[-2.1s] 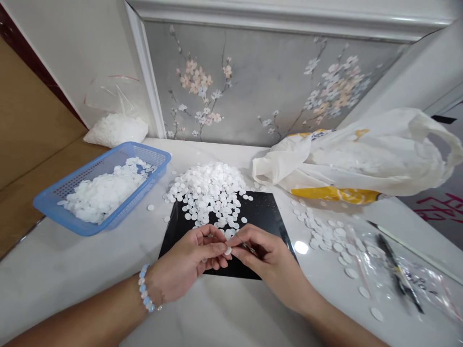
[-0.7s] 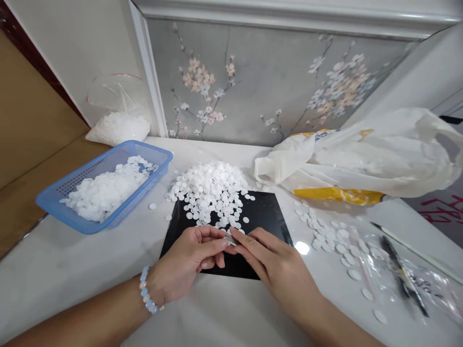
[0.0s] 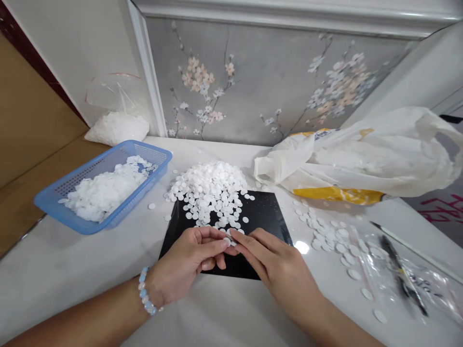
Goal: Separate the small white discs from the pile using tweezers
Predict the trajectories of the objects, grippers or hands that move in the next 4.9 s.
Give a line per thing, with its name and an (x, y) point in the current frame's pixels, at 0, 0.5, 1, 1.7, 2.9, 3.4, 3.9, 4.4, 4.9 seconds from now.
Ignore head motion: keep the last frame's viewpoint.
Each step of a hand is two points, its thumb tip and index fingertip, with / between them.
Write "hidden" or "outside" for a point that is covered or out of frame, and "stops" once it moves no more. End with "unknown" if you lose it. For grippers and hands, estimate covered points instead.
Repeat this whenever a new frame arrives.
small metal tweezer-style snips: (234, 242) (259, 236) (256, 240) (256, 236) (259, 223) (260, 222) (253, 226) (260, 216) (253, 219)
left hand: (232, 242)/(232, 244) (214, 225)/(217, 227) (221, 239)/(225, 239) (230, 247)/(232, 249) (219, 244)/(215, 247) (229, 241)/(231, 244) (226, 236)/(219, 235) (228, 226)/(228, 237) (226, 231)/(227, 239)
right hand: (244, 245)/(230, 232) (249, 233)/(246, 238) (246, 243)/(247, 249) (252, 235)/(254, 242) (247, 225)/(251, 232) (252, 225)/(255, 231) (244, 229)/(246, 232) (253, 222)/(251, 226) (242, 222)/(247, 230)

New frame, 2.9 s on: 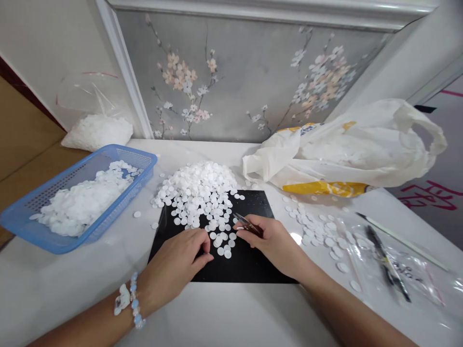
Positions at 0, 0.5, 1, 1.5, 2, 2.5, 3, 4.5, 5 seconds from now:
small metal tweezer-style snips: (249, 226) (249, 224) (243, 229) (249, 218) (242, 222) (241, 222) (242, 221) (242, 231) (251, 244)
left hand: (208, 251)/(204, 255) (219, 248)/(222, 250) (214, 244)/(207, 243) (216, 233)/(217, 244) (215, 237)/(217, 245) (207, 226)/(206, 240) (215, 244)/(217, 244) (224, 246)/(216, 248) (222, 244)/(218, 247)
right hand: (237, 229)/(241, 236) (242, 228)/(245, 234) (234, 233)/(237, 235) (243, 225)/(241, 229) (232, 226)/(237, 234) (224, 232)/(230, 234) (233, 227)/(239, 232) (219, 240)/(230, 252) (243, 221)/(227, 230)

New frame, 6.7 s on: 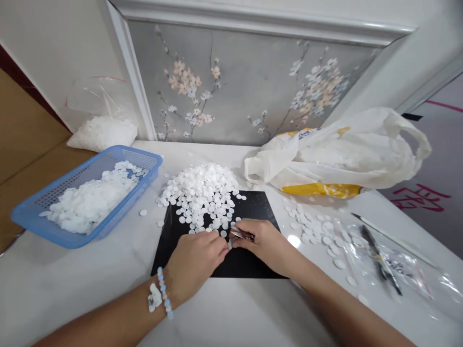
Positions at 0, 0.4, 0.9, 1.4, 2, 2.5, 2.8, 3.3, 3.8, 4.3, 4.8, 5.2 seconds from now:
small metal tweezer-style snips: (243, 234) (249, 229) (243, 234) (243, 233) (266, 226) (233, 226) (230, 226) (237, 220) (221, 233) (235, 219) (225, 225) (239, 215)
handful of small white discs: hidden (206, 246) hidden hidden hidden hidden hidden (183, 229) (190, 230) (191, 226) (193, 222) (191, 229)
left hand: (225, 248)/(223, 258) (212, 236)/(205, 239) (223, 228)/(221, 243) (227, 253)/(224, 241) (241, 320)/(242, 331) (204, 236)/(201, 233) (201, 233)/(204, 241) (207, 226)/(200, 236) (197, 240)/(204, 237) (210, 237)/(211, 239) (211, 224)/(209, 221) (212, 230)/(209, 230)
right hand: (236, 240)/(244, 245) (242, 234)/(252, 238) (237, 239)/(247, 243) (240, 239)/(251, 242) (254, 234)/(260, 232) (223, 235)/(231, 237) (223, 228)/(233, 234) (222, 225)/(224, 229) (221, 238)/(226, 244) (228, 227)/(229, 227) (221, 226)/(229, 234) (224, 218)/(231, 220)

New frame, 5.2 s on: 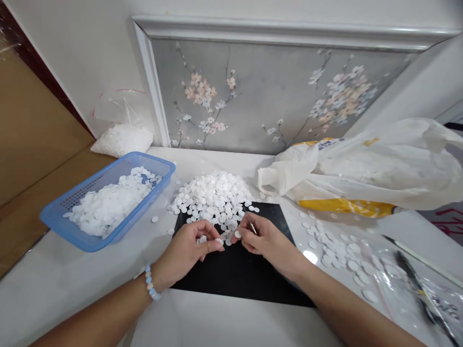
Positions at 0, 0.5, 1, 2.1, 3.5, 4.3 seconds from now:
small metal tweezer-style snips: (252, 227) (244, 237) (263, 225) (246, 233) hidden (235, 234)
handful of small white discs: (202, 239) (205, 243) hidden (207, 242) hidden (187, 239)
left hand: (224, 242)/(220, 242) (229, 252)/(221, 244) (215, 218)/(211, 238) (217, 231)/(213, 233) (216, 240)/(217, 239) (204, 226)/(198, 226)
right hand: (237, 230)/(244, 233) (225, 238)/(232, 246) (243, 217)/(249, 225) (230, 236)/(236, 239) (231, 281)/(233, 287) (227, 242)/(230, 243)

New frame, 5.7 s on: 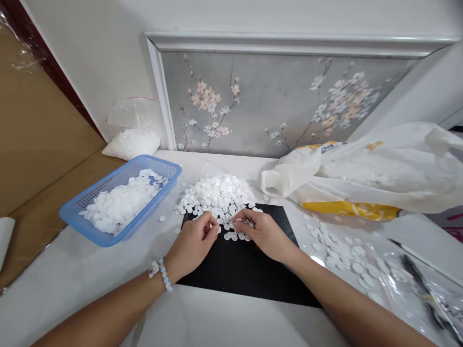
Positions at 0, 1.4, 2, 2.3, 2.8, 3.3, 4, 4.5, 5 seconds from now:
small metal tweezer-style snips: (245, 223) (244, 230) (229, 203) (158, 165) (190, 202) (242, 263) (243, 267) (256, 243) (265, 227)
handful of small white discs: hidden (206, 243) (148, 191) hidden hidden hidden hidden hidden hidden
small white disc: hidden hidden hidden hidden (219, 248) (234, 264) (235, 266) (227, 252) hidden
left hand: (219, 228)/(218, 236) (213, 215)/(220, 237) (167, 187)/(163, 192) (134, 191)/(131, 194) (226, 250)/(222, 243) (243, 266)/(240, 265) (245, 268)/(243, 270) (234, 251)/(234, 253) (208, 222)/(211, 226)
right hand: (235, 222)/(235, 227) (224, 237)/(232, 239) (209, 182)/(212, 199) (144, 160)/(145, 162) (236, 217)/(226, 208) (254, 271)/(235, 248) (251, 273)/(232, 252) (252, 280)/(235, 262) (258, 228)/(257, 234)

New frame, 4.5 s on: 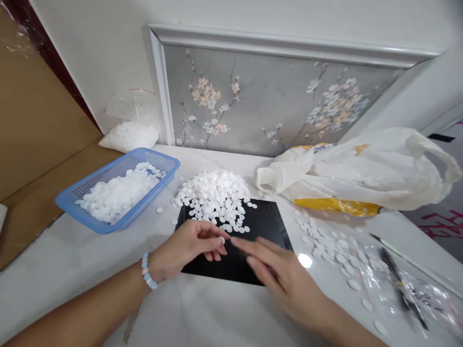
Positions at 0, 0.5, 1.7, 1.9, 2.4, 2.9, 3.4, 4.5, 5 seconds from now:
small metal tweezer-style snips: (249, 234) (258, 219) (242, 230) (247, 224) (236, 222) (225, 232) (224, 234) (225, 229) (237, 225)
left hand: (229, 239)/(228, 241) (204, 213)/(207, 217) (229, 242)/(227, 242) (231, 236)/(226, 246) (223, 225)/(219, 235) (224, 228)/(221, 237) (225, 228)/(221, 237) (217, 228)/(214, 226) (222, 231)/(215, 238)
right hand: (244, 266)/(229, 250) (251, 220)/(250, 226) (234, 236)/(239, 240) (230, 234)/(237, 234) (239, 225)/(226, 213) (234, 239)/(220, 224) (234, 239)/(221, 225) (228, 231)/(224, 233) (221, 230)/(227, 235)

